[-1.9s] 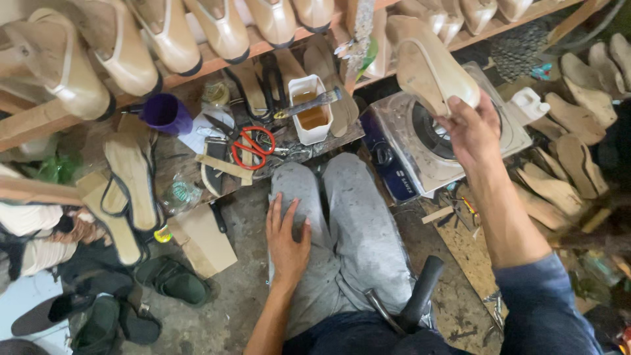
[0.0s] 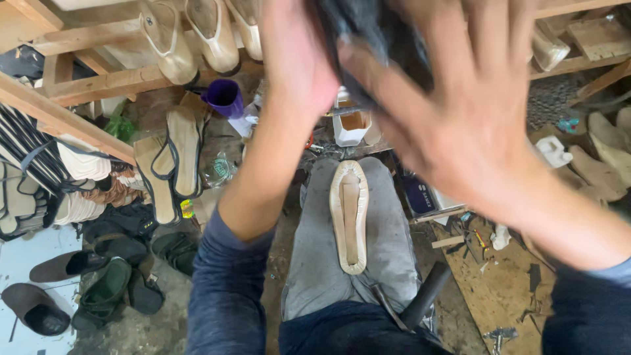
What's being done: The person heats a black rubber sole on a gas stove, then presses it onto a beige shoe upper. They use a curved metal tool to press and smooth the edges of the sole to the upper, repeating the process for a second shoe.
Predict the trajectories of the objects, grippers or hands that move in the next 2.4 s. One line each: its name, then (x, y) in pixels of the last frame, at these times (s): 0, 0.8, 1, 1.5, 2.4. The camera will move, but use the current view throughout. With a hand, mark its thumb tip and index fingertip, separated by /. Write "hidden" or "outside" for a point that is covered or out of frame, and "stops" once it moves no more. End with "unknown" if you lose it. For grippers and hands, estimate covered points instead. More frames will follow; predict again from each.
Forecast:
spare black rubber soles: (380, 49) (298, 178) (295, 185) (286, 203) (315, 201)
left hand: outside (277, 178)/(295, 160) (286, 194)/(282, 172) (275, 210)/(268, 184) (297, 211)/(278, 186)
right hand: (370, 115)/(373, 60) (379, 240)/(381, 213) (359, 247)/(366, 213) (367, 249)/(369, 222) (356, 252)/(365, 221)

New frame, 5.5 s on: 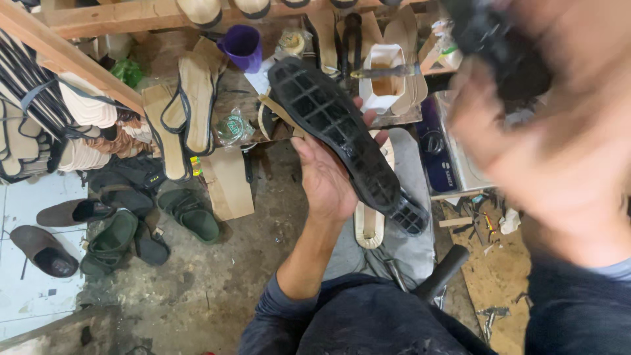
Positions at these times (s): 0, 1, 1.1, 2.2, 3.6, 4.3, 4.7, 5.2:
black rubber sole: (333, 128) (373, 180) (385, 180) (466, 110) (469, 107) (497, 77) (478, 105) (475, 110)
left hand: (294, 147)/(330, 107) (368, 187)/(334, 163) (383, 192)/(349, 159) (408, 189)/(417, 159) (476, 124)/(480, 120) (469, 128)/(461, 109) (457, 130)/(456, 123) (456, 137)/(445, 135)
right hand: (440, 134)/(457, 42) (385, 233)/(410, 176) (390, 228)/(436, 170) (458, 134)/(482, 106) (487, 117)/(491, 98) (512, 92)/(530, 71) (468, 133)/(492, 104) (466, 141)/(492, 117)

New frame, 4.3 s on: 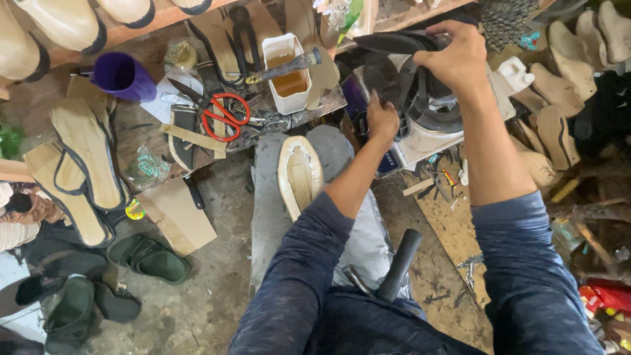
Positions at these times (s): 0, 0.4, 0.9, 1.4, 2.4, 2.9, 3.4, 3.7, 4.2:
black rubber sole: (399, 42) (392, 74) (390, 80) (507, 54) (505, 96) (502, 103) stops
black rubber sole: hidden hidden hidden (516, 96) (504, 130) (509, 128) (508, 131) (506, 131) (503, 129)
left hand: (392, 98)/(381, 80) (382, 103)/(380, 95) (383, 109)/(375, 108) (393, 125)/(370, 114) (391, 130)/(368, 114) (370, 118)/(359, 130) (358, 129)/(369, 143) stops
right hand: (417, 55)/(430, 28) (390, 105)/(405, 70) (390, 114)/(408, 83) (503, 74)/(531, 46) (486, 104)/(524, 90) (521, 77)/(525, 84) (550, 65)/(529, 73) (550, 64)/(526, 72) (549, 66)/(534, 76)

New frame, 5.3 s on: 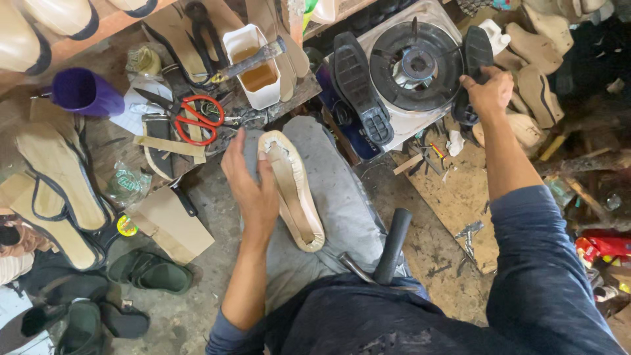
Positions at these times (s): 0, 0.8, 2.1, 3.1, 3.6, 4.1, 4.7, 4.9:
beige shoe upper on a last: (292, 191) (298, 195) (222, 217) (242, 218) (269, 186) (261, 184) (250, 170) (245, 169)
black rubber sole: (476, 64) (516, 53) (432, 11) hidden (465, 51) outside (332, 107) (289, 152)
left hand: (265, 154)/(244, 128) (289, 177)/(276, 154) (172, 228)/(183, 186) (207, 228)/(213, 191) (241, 179)/(252, 153) (229, 178)/(239, 152) (201, 156)/(215, 127) (173, 159)/(207, 124)
right hand: (461, 71)/(485, 63) (524, 55)/(519, 51) (408, 18)/(424, 6) unknown

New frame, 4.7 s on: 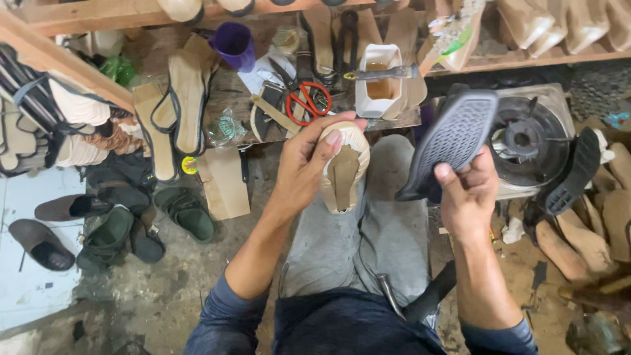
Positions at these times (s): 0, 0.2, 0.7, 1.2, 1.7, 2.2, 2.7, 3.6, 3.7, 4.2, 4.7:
beige shoe upper on a last: (344, 166) (339, 163) (337, 145) (335, 146) (336, 148) (314, 155) (304, 158) (303, 159) (312, 162) (377, 198) (367, 223)
black rubber sole: (451, 143) (394, 164) (349, 176) (348, 177) (346, 177) (314, 182) (298, 179) (301, 177) (316, 185) (391, 220) (374, 253)
left hand: (335, 133)/(351, 116) (315, 125)/(345, 111) (353, 152)/(348, 116) (349, 149)/(348, 120) (347, 148)/(347, 122) (304, 147)/(309, 126) (277, 140)/(282, 121) (307, 170)/(276, 127) (306, 171)/(275, 132) (343, 239)/(320, 216) (364, 242)/(355, 219)
right hand: (441, 167)/(458, 147) (397, 180)/(403, 167) (362, 184)/(359, 178) (361, 184)/(357, 177) (358, 182)/(357, 183) (321, 186)/(323, 185) (312, 188)/(325, 203) (319, 182)/(328, 193) (335, 200)/(338, 197) (405, 215)/(426, 197) (381, 245)/(398, 223)

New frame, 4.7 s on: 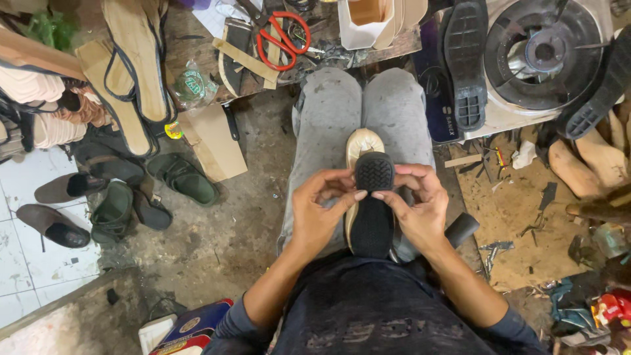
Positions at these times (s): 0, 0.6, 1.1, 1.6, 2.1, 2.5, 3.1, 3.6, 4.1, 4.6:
beige shoe upper on a last: (363, 173) (363, 176) (368, 169) (370, 190) (376, 127) (356, 128) (353, 126) (343, 127) stops
black rubber sole: (373, 203) (369, 195) (371, 185) (372, 212) (387, 151) (368, 161) (351, 152) stops
left hand: (360, 194)/(349, 170) (359, 175)/(349, 163) (363, 167)/(348, 152) (380, 186)/(367, 137) (392, 158)/(384, 105) (377, 171)/(373, 131) (346, 157)/(333, 128) (329, 153)/(318, 130) (338, 151)/(323, 130) (337, 150)/(322, 133)
right hand: (380, 193)/(397, 167) (375, 185)/(385, 159) (375, 178)/(406, 122) (383, 208)/(405, 123) (390, 151)/(414, 132) (377, 162)/(388, 147) (353, 159)/(363, 138) (355, 155)/(365, 131) (355, 148)/(364, 139) (365, 151)/(376, 126)

